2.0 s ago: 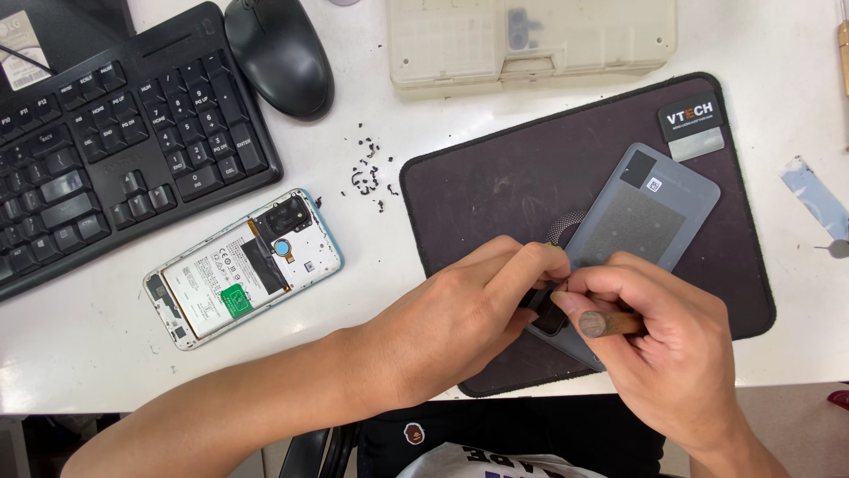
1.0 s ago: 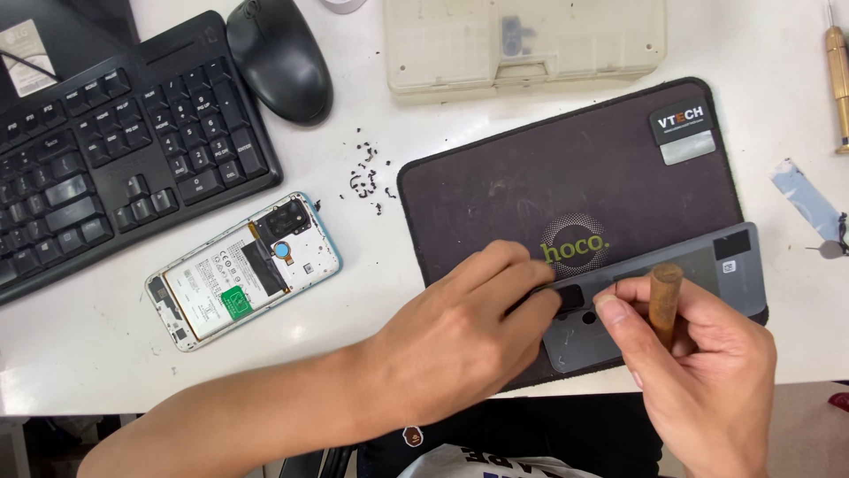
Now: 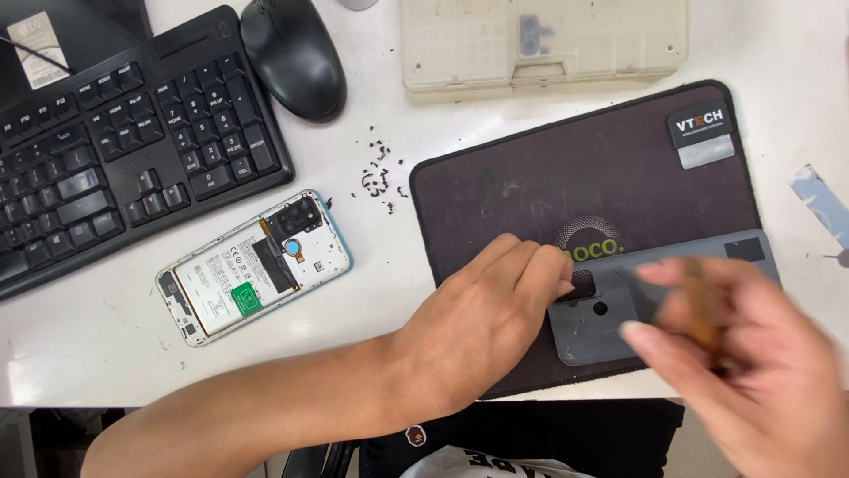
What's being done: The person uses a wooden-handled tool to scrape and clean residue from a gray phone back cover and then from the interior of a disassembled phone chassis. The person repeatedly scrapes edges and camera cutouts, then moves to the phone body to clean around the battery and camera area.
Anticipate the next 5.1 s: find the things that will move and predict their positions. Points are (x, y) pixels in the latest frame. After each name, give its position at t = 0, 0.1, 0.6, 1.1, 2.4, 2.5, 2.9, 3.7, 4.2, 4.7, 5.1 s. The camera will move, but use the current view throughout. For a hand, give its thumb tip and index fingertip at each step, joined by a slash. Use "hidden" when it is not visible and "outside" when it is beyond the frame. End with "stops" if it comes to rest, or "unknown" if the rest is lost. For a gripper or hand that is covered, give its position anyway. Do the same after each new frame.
gray phone back cover: (663, 297) (658, 296) (657, 296) (654, 294) (591, 368) (594, 370) (586, 380) stops
wooden-handled scraper tool: (703, 316) (830, 360) (615, 266) (594, 278) (681, 254) (688, 251) (716, 240) (787, 449) (619, 349) (605, 332) (591, 373)
left hand: (556, 295)/(554, 285) (549, 296)/(553, 283) (547, 296)/(546, 279) (562, 337)/(545, 263) (521, 322)/(545, 299) (525, 330)/(530, 311) (527, 329)/(520, 321) (520, 326)/(520, 314) (521, 326)/(548, 302) (527, 330)/(541, 312) (525, 320)/(546, 304)
right hand: (647, 334)/(665, 285) (701, 317)/(729, 293) (555, 313)/(567, 273) (560, 289)/(551, 276) (622, 264)/(621, 272) (625, 262)/(625, 272) (632, 247)/(631, 265) (692, 418)/(666, 396) (587, 332)/(593, 304) (587, 331)/(608, 310) (575, 344)/(585, 319)

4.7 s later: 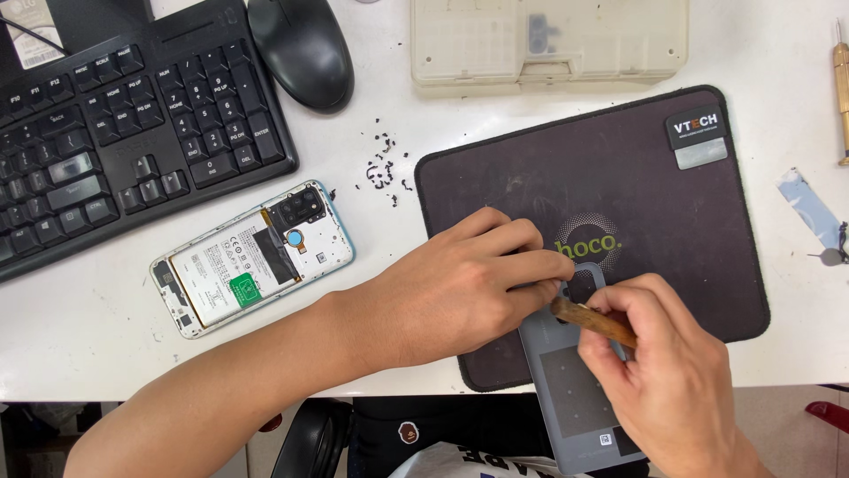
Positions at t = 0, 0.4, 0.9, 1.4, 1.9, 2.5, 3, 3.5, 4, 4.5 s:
wooden-handled scraper tool: (602, 324) (590, 363) (636, 333) (651, 336) (677, 335) (672, 289) (636, 294) (622, 309) (619, 300) (642, 276)
left hand: (530, 320)/(543, 302) (528, 310)/(547, 294) (527, 312)/(549, 297) (525, 308)/(539, 293) (523, 313)/(529, 300) (565, 324)/(566, 293) (557, 310)/(562, 278) (541, 301)/(556, 269) (549, 298)/(563, 273) (599, 323)/(590, 264)
right hand: (584, 323)/(605, 303) (573, 335)/(584, 310) (603, 325)/(612, 311) (607, 338)/(614, 345) (625, 332)/(622, 336) (613, 303)/(599, 303) (612, 309)/(606, 283) (584, 316)/(595, 283) (582, 307)/(587, 288) (599, 275)/(602, 274)

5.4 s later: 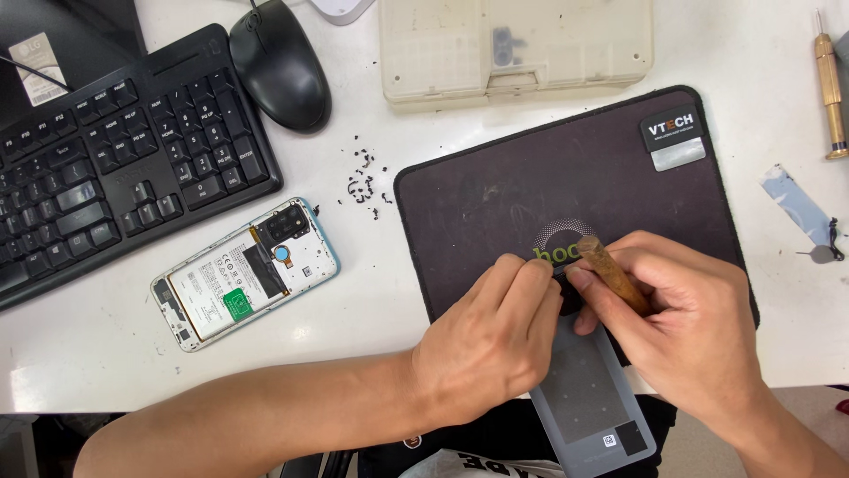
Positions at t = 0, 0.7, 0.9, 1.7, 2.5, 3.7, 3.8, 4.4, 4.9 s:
wooden-handled scraper tool: (618, 279) (632, 270) (642, 264) (627, 254) (616, 264) (757, 264) (752, 266) (748, 257) (755, 259)
left hand: (528, 311)/(536, 284) (508, 267)/(503, 259) (523, 262)/(515, 266) (558, 296)/(560, 273) (552, 318)/(562, 294) (367, 194)/(362, 153) (356, 195)/(365, 142) (383, 190)/(405, 155) (307, 177)/(337, 101)
right hand: (582, 279)/(578, 271) (591, 276)/(587, 274) (599, 273)/(586, 269) (589, 279)/(575, 295) (580, 289)/(594, 324) (704, 268)/(664, 259) (698, 270)/(659, 261) (698, 265)/(658, 256) (705, 266)/(663, 259)

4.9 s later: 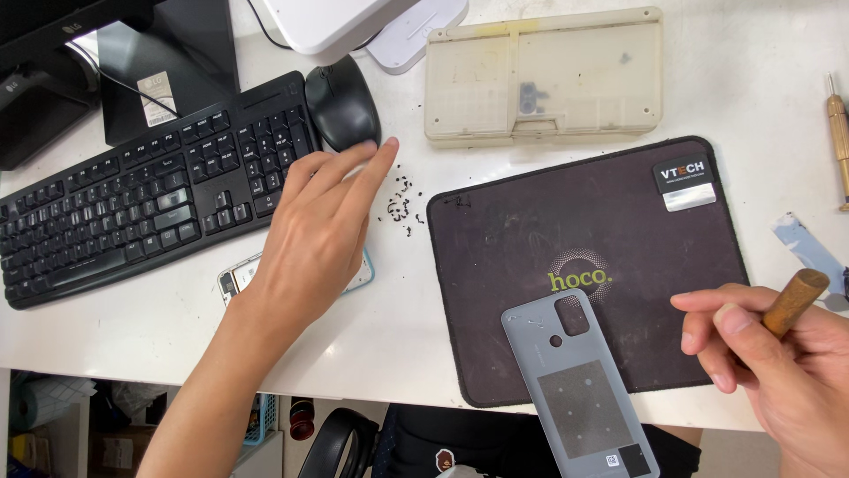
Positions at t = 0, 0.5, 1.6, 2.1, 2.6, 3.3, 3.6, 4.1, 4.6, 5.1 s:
gray phone back cover: (577, 386) (577, 386) (203, 170) stops
wooden-handled scraper tool: (785, 311) (812, 373) hidden (772, 344) (774, 331) (768, 419) (701, 432) (686, 426) (671, 418) (673, 413)
open phone chassis with battery: (295, 275) (295, 275) (295, 275) (297, 277) (404, 307) (585, 316) (584, 323) (575, 322) stops
left hand: (362, 199)/(391, 141) (497, 406)/(536, 353) (216, 223)/(173, 167) (317, 320)/(290, 246) (414, 358)/(385, 264) (576, 370)/(582, 260) (594, 383)/(576, 272) (591, 369)/(570, 273) (590, 366)/(567, 278) (589, 367)/(563, 281)
right hand: (732, 314)/(690, 304) outside/(757, 312) unknown

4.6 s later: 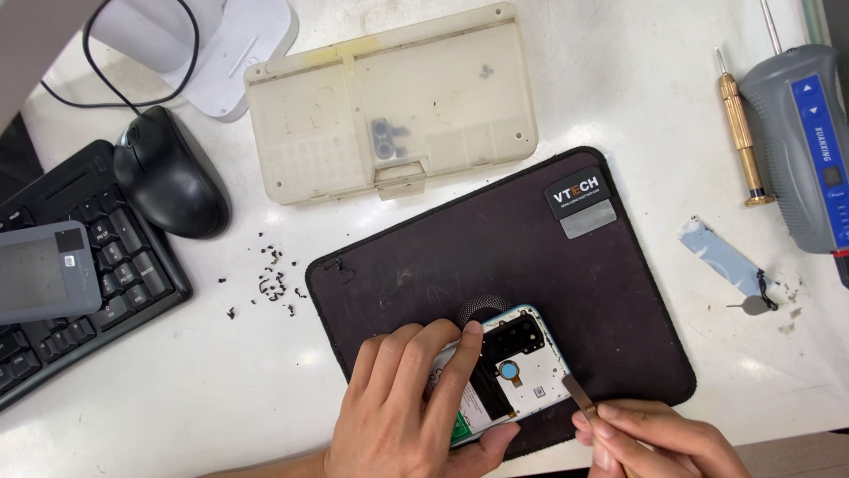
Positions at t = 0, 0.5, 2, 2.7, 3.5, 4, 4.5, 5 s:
wooden-handled scraper tool: (610, 442) (609, 444) (625, 454) (628, 456) (620, 456) (622, 450) (615, 461) (602, 452)
right hand: (611, 433)/(614, 414) (600, 427)/(605, 418) (599, 425)/(602, 409) (594, 423)/(595, 405) (585, 422)/(588, 400) (589, 421)/(591, 399) (588, 420)/(598, 406) (569, 422)/(572, 398)

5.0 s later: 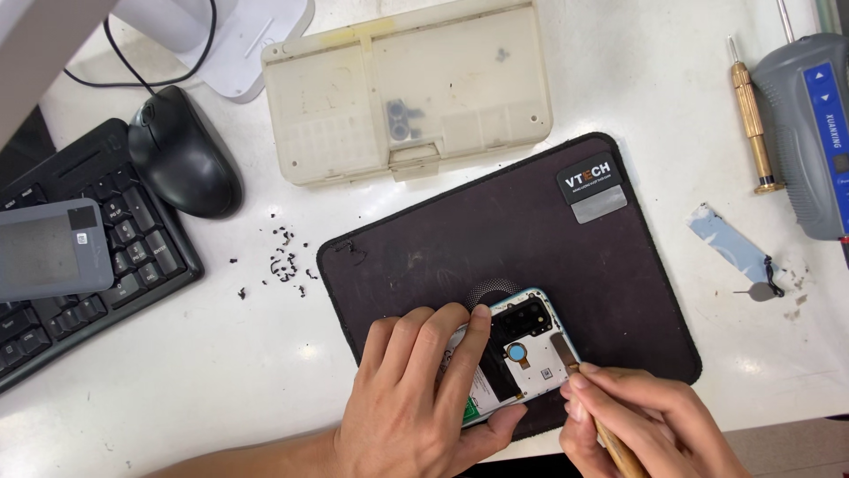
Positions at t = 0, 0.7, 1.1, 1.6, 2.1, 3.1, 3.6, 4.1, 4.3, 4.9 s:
wooden-handled scraper tool: (608, 432) (618, 435) (622, 434) (621, 432) (623, 427) (622, 425) (622, 430) (623, 428) (630, 433) (632, 417)
open phone chassis with battery: (491, 365) (489, 369) (491, 369) (489, 369) (491, 365) (488, 367) (485, 368) (486, 369) (486, 369) (480, 382)
left hand: (516, 418)/(479, 317) (517, 418)/(479, 318) (518, 419)/(480, 318) (515, 420)/(477, 319) (514, 417)/(479, 317) (515, 420)/(476, 320) (513, 422)/(475, 320) (514, 422)/(474, 321) (514, 422)/(475, 321) (502, 447)/(484, 335)
right hand: (575, 404)/(578, 380) (584, 404)/(590, 376) (585, 405)/(590, 376) (582, 402)/(584, 373) (586, 400)/(586, 374) (583, 388)/(585, 365) (577, 385)/(579, 362) (580, 381)/(584, 356) (589, 394)/(595, 372) (581, 373)/(588, 330)

